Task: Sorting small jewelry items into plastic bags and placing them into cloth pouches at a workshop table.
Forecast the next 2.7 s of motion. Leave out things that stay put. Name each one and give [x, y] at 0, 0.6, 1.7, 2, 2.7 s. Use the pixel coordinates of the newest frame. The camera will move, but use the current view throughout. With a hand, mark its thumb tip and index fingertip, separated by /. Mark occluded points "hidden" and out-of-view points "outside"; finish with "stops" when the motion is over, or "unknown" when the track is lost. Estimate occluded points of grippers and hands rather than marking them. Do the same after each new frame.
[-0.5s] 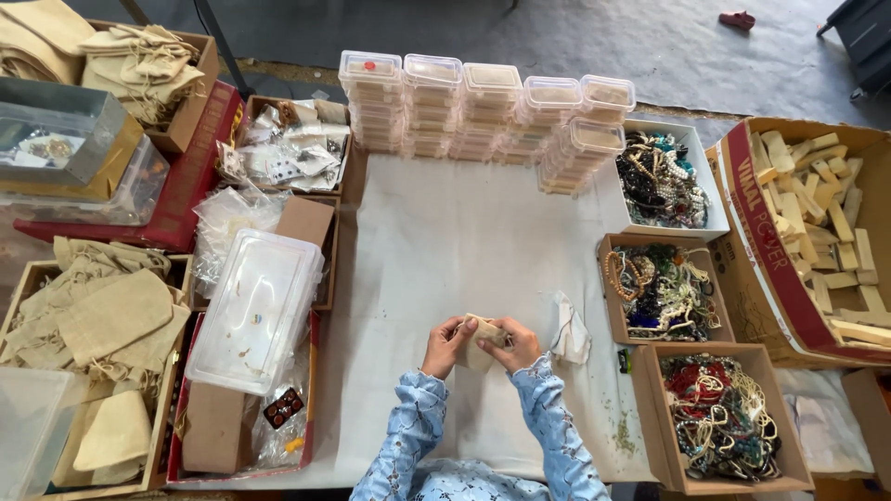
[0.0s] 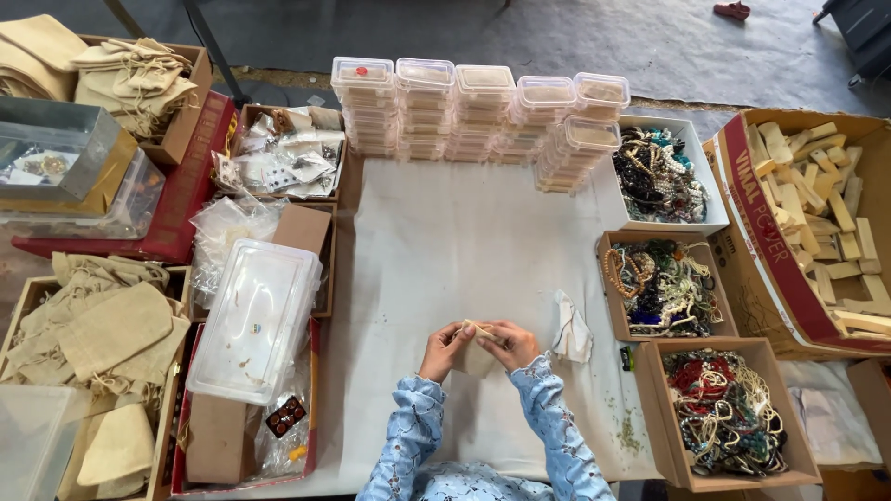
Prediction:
left hand: [468, 327]/[476, 327] [432, 331]/[444, 332] [434, 331]/[446, 331] [454, 330]/[465, 323] [469, 335]/[469, 330]
right hand: [479, 340]/[480, 330] [503, 329]/[503, 320] [496, 330]/[502, 319] [482, 348]/[483, 336] [493, 342]/[494, 326]

